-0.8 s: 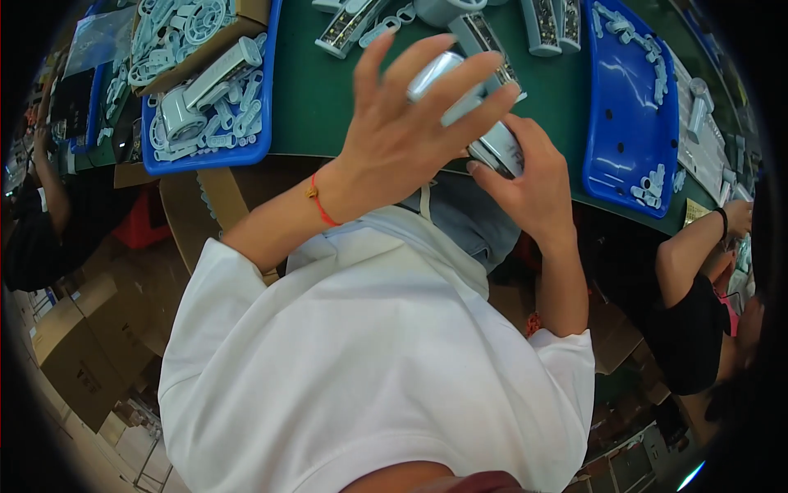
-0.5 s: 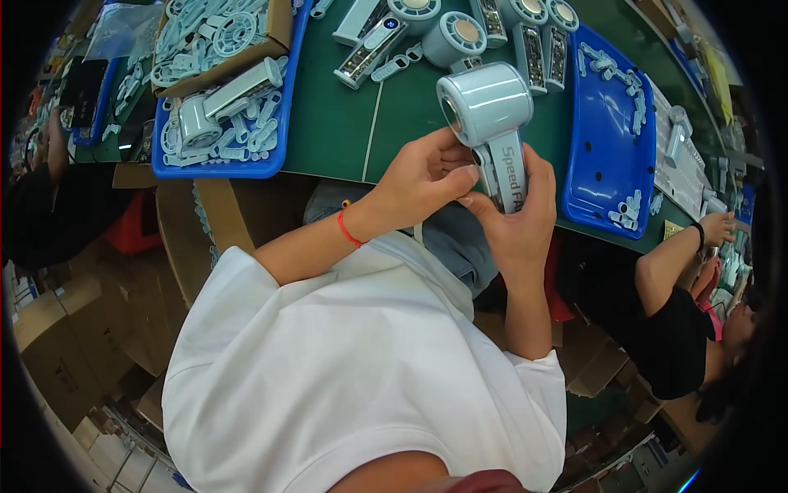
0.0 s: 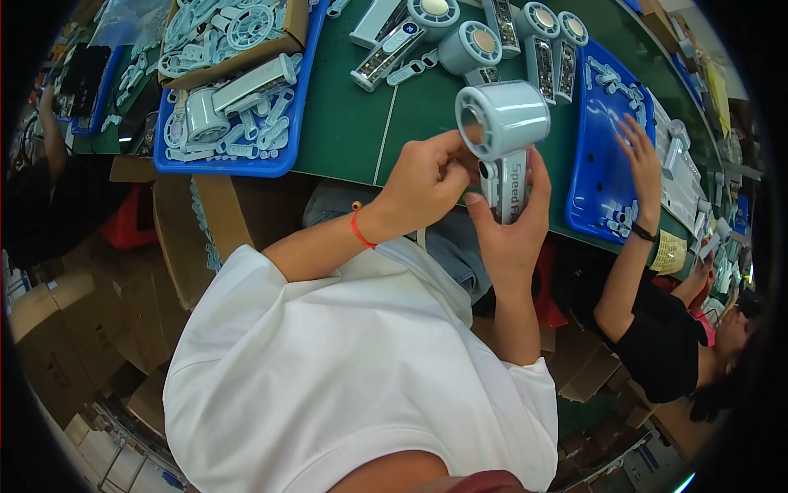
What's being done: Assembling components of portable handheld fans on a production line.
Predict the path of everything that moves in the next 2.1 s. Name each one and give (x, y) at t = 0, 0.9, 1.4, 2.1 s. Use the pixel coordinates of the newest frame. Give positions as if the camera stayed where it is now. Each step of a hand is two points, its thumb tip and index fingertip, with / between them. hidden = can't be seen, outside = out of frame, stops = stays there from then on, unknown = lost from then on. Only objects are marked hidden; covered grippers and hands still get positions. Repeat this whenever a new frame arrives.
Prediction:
light blue handheld fan: (505, 143) (497, 132) (507, 128) (482, 129)
left hand: (471, 178)/(481, 146) (475, 204)/(471, 137) (488, 193)/(477, 126) (477, 206)/(468, 148)
right hand: (470, 191)/(524, 152) (510, 152)/(508, 146) (517, 149)/(508, 142) (516, 151)/(495, 167)

